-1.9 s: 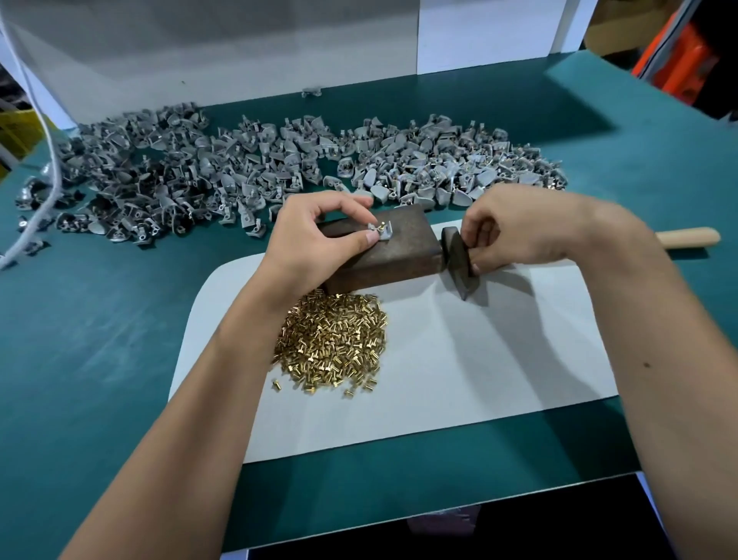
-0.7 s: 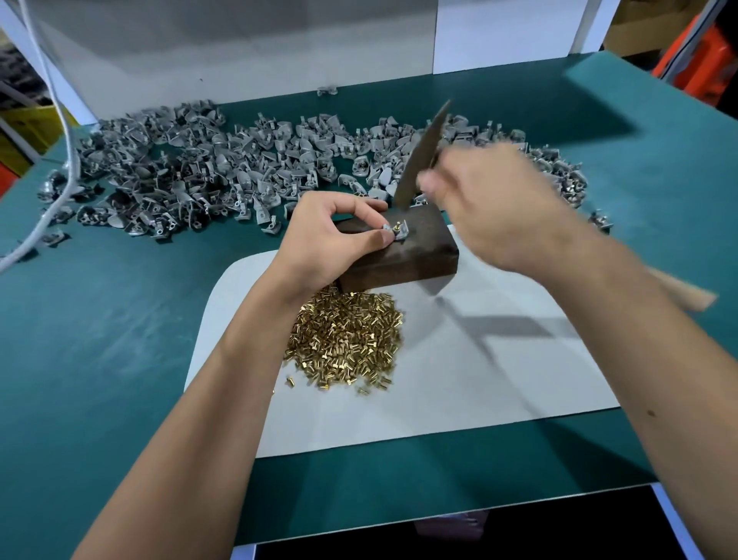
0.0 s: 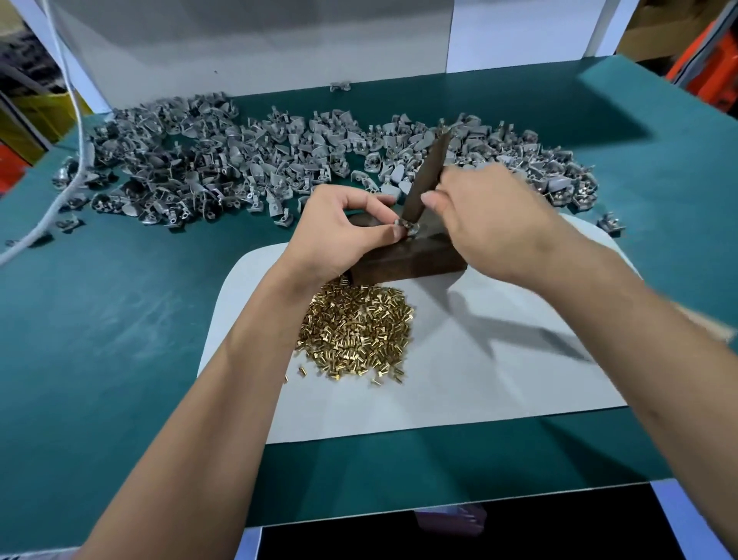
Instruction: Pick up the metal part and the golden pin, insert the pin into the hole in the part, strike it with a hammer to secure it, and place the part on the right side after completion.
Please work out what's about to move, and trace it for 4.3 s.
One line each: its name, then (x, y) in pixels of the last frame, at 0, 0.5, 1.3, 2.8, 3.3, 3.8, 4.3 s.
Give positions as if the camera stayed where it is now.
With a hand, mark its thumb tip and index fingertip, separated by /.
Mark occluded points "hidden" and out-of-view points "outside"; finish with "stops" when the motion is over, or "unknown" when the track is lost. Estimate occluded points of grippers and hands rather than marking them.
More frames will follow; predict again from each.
hammer with wooden handle: (427, 177) (449, 117) (477, 188) (529, 239) stops
small gray metal part: hidden hidden hidden (287, 216) (262, 228) (276, 231) (342, 172)
left hand: (397, 239)/(394, 229) (399, 236)/(395, 228) (393, 227)/(399, 223) (287, 225)/(284, 217) (224, 225)/(264, 216) (277, 232)/(279, 229) (335, 167)/(338, 166)
right hand: (425, 190)/(441, 206) (434, 148)/(452, 164) (471, 204)/(491, 206) (322, 249)/(308, 243) (258, 345)/(252, 340) (276, 271)/(273, 281) (401, 188)/(395, 178)

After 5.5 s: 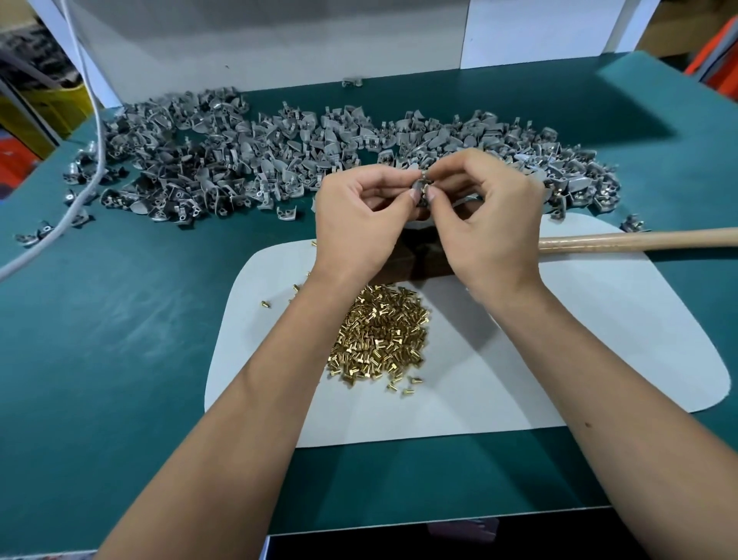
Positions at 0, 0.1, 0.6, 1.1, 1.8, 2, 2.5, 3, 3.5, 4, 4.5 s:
hammer with wooden handle: (553, 245) (553, 245) (553, 245) (553, 245) (553, 245) (553, 245) (553, 245) (553, 245) (503, 255) (504, 148) (453, 165)
small gray metal part: (421, 192) (421, 193) (426, 198) (422, 198) (420, 192) (420, 190) (418, 204) (422, 200) (431, 226) stops
small golden pin: (427, 181) (426, 186) (427, 191) (428, 196) (428, 194) (428, 193) (424, 206) (429, 201) (431, 222) stops
left hand: (414, 199)/(414, 180) (413, 201)/(414, 179) (415, 205)/(428, 188) (427, 214)/(418, 185) (420, 216)/(412, 175) (418, 214)/(408, 172) (414, 225)/(408, 190) (424, 215)/(417, 190) (423, 224)/(418, 217) (423, 228)/(422, 220) (423, 228)/(418, 223)
right hand: (436, 185)/(429, 172) (436, 188)/(431, 180) (445, 204)/(440, 196) (438, 198)/(443, 183) (440, 188)/(437, 189) (438, 189)/(436, 191) (433, 203)/(430, 206) (438, 200)/(429, 203) (513, 265)/(511, 247) (495, 170)/(500, 187) (454, 170)/(474, 194)

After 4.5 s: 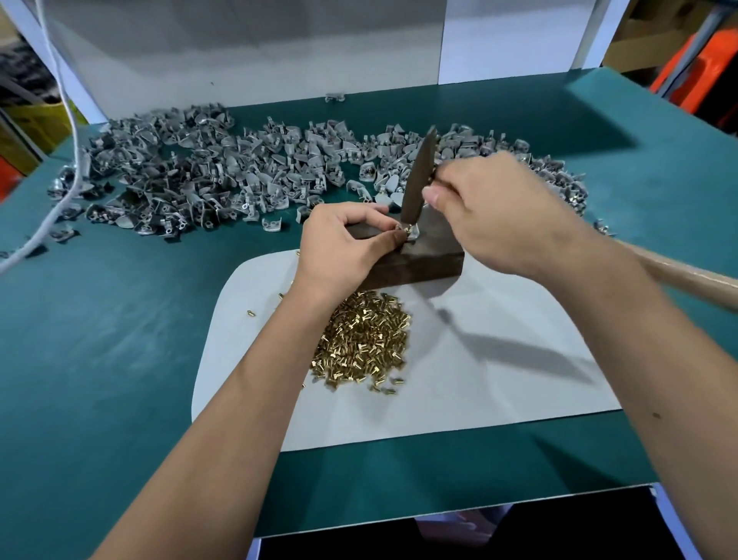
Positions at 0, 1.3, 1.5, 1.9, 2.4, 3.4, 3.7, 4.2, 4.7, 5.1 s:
hammer with wooden handle: (419, 178) (436, 135) (417, 180) (440, 130) (474, 185) (547, 260) stops
left hand: (401, 236)/(396, 231) (400, 234)/(395, 230) (399, 233)/(394, 229) (399, 231)/(396, 227) (390, 226)/(393, 224) (372, 201)/(376, 205) (370, 196)/(374, 207) (284, 218)/(297, 200) (257, 234)/(258, 224) (253, 228)/(254, 221)
right hand: (427, 181)/(446, 203) (436, 160)/(445, 169) (428, 178)/(443, 194) (437, 158)/(443, 169) (472, 205)/(496, 211) (437, 184)/(427, 163) (445, 189)/(431, 168) (296, 268)/(288, 268) (253, 295)/(244, 299) (247, 295)/(244, 298)

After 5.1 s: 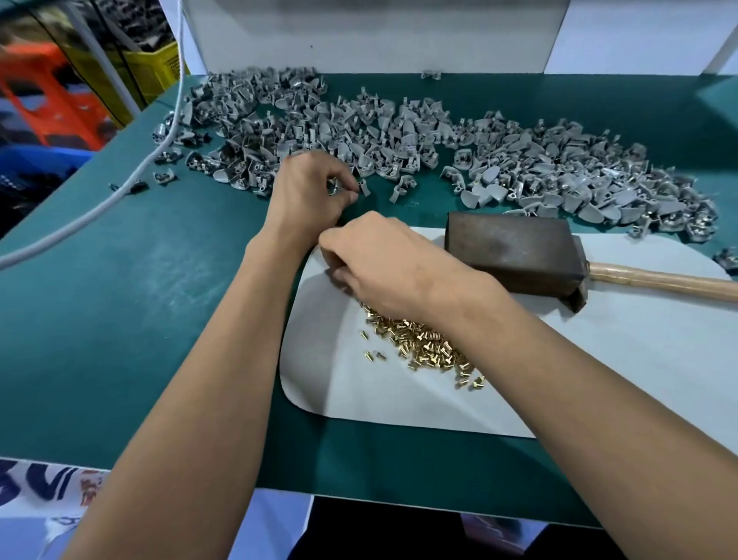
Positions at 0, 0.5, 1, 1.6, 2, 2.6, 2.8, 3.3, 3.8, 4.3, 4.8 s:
small gray metal part: (333, 186) (460, 159) (520, 198) (518, 201) (523, 204) (524, 213) (522, 212) (519, 205) (523, 203) (523, 199) (518, 210)
small golden pin: hidden (507, 188) (533, 203) (530, 206) (535, 205) (531, 206) (530, 206) (528, 207) (531, 202) (533, 200) (532, 210)
left hand: (348, 197)/(350, 191) (450, 163)/(454, 147) (524, 220)/(507, 186) (526, 230)/(512, 189) (518, 230)/(513, 193) (519, 234)/(520, 201) (520, 234)/(522, 201) (521, 233)/(509, 196) (512, 192)/(517, 193) (517, 227)/(514, 185) (515, 239)/(511, 204)
right hand: (345, 263)/(341, 266) (509, 190)/(505, 183) (540, 203)/(557, 179) (536, 207)/(554, 183) (538, 206)/(558, 185) (538, 218)/(563, 191) (541, 217)/(561, 197) (542, 205)/(536, 196) (543, 199)/(538, 195) (544, 199)/(537, 200) (536, 212)/(533, 218)

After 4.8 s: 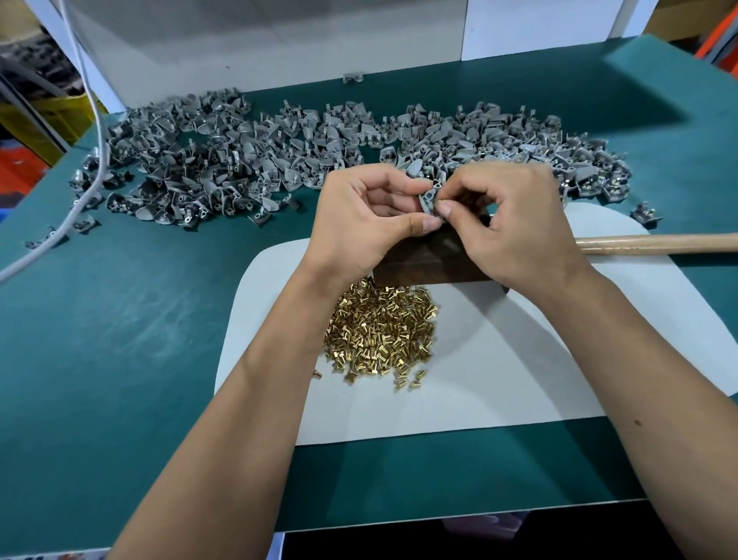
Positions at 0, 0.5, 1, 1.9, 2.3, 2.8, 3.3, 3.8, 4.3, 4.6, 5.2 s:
hammer with wooden handle: (590, 247) (590, 247) (590, 247) (519, 124) (462, 171) (491, 97) (468, 167) (464, 173) (488, 158) (523, 211) (510, 267)
small gray metal part: (429, 202) (430, 204) (449, 222) (447, 221) (444, 224) (446, 219) (444, 222) (442, 223) (445, 221) (451, 227) (448, 227)
small golden pin: (442, 200) (445, 210) (448, 219) (446, 217) (446, 217) (445, 216) (445, 217) (445, 217) (445, 217) (452, 221) (448, 223)
left hand: (432, 231)/(421, 197) (435, 230)/(420, 200) (434, 227)/(429, 225) (435, 228)/(433, 228) (431, 230)/(429, 229) (433, 226)/(429, 227) (431, 229)/(427, 230) (431, 230)/(427, 229) (431, 227)/(431, 227) stops
right hand: (444, 202)/(443, 208) (446, 207)/(444, 213) (486, 201)/(486, 201) (528, 137)/(535, 170) (473, 176)/(488, 191) (494, 118)/(502, 129) (481, 158)/(488, 169) (471, 172)/(484, 181) (494, 160)/(502, 180) (532, 230)/(539, 229) (440, 237)/(442, 221)

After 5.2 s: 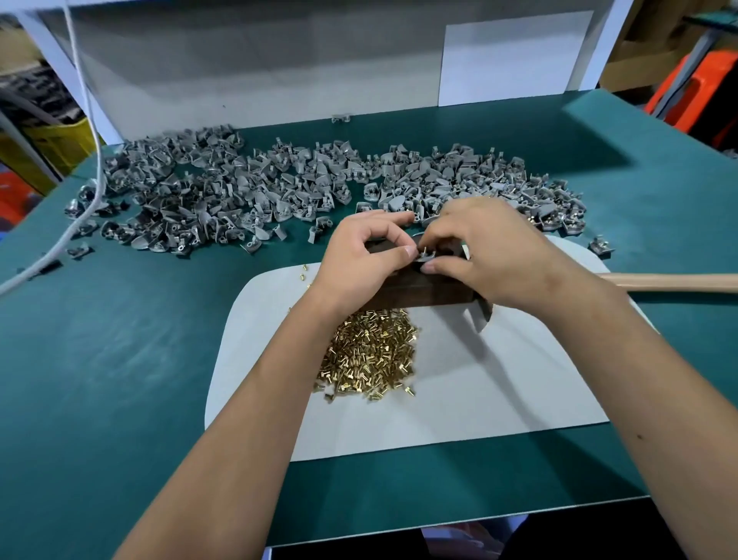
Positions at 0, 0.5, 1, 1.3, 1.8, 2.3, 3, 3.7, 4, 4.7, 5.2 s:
bunch of gray metal parts: (404, 199) (404, 199) (376, 213) (398, 208) (377, 199) (435, 207) (437, 198) (437, 198) (437, 198) hidden hidden
small gray metal part: hidden hidden hidden hidden hidden hidden (318, 229) (272, 198) (258, 195) (356, 196) (411, 216)
small golden pin: hidden hidden hidden hidden hidden hidden hidden hidden hidden (366, 212) (418, 218)
left hand: (409, 254)/(414, 255) (321, 236)/(333, 218) (315, 240)/(326, 225) (316, 239)/(324, 225) (321, 240)/(328, 227) (325, 240)/(330, 229) (325, 229)/(328, 217) (277, 210)/(270, 199) (258, 205)/(249, 198) (354, 209)/(350, 196) (406, 225)/(404, 210)
right hand: (418, 265)/(419, 251) (425, 206)/(470, 212) (346, 226)/(356, 214) (391, 226)/(387, 216) (357, 213)/(348, 190) (421, 196)/(416, 196) (369, 209)/(363, 204) (328, 258)/(323, 256) (302, 267)/(303, 261) (369, 220)/(370, 214) (424, 221)/(423, 207)

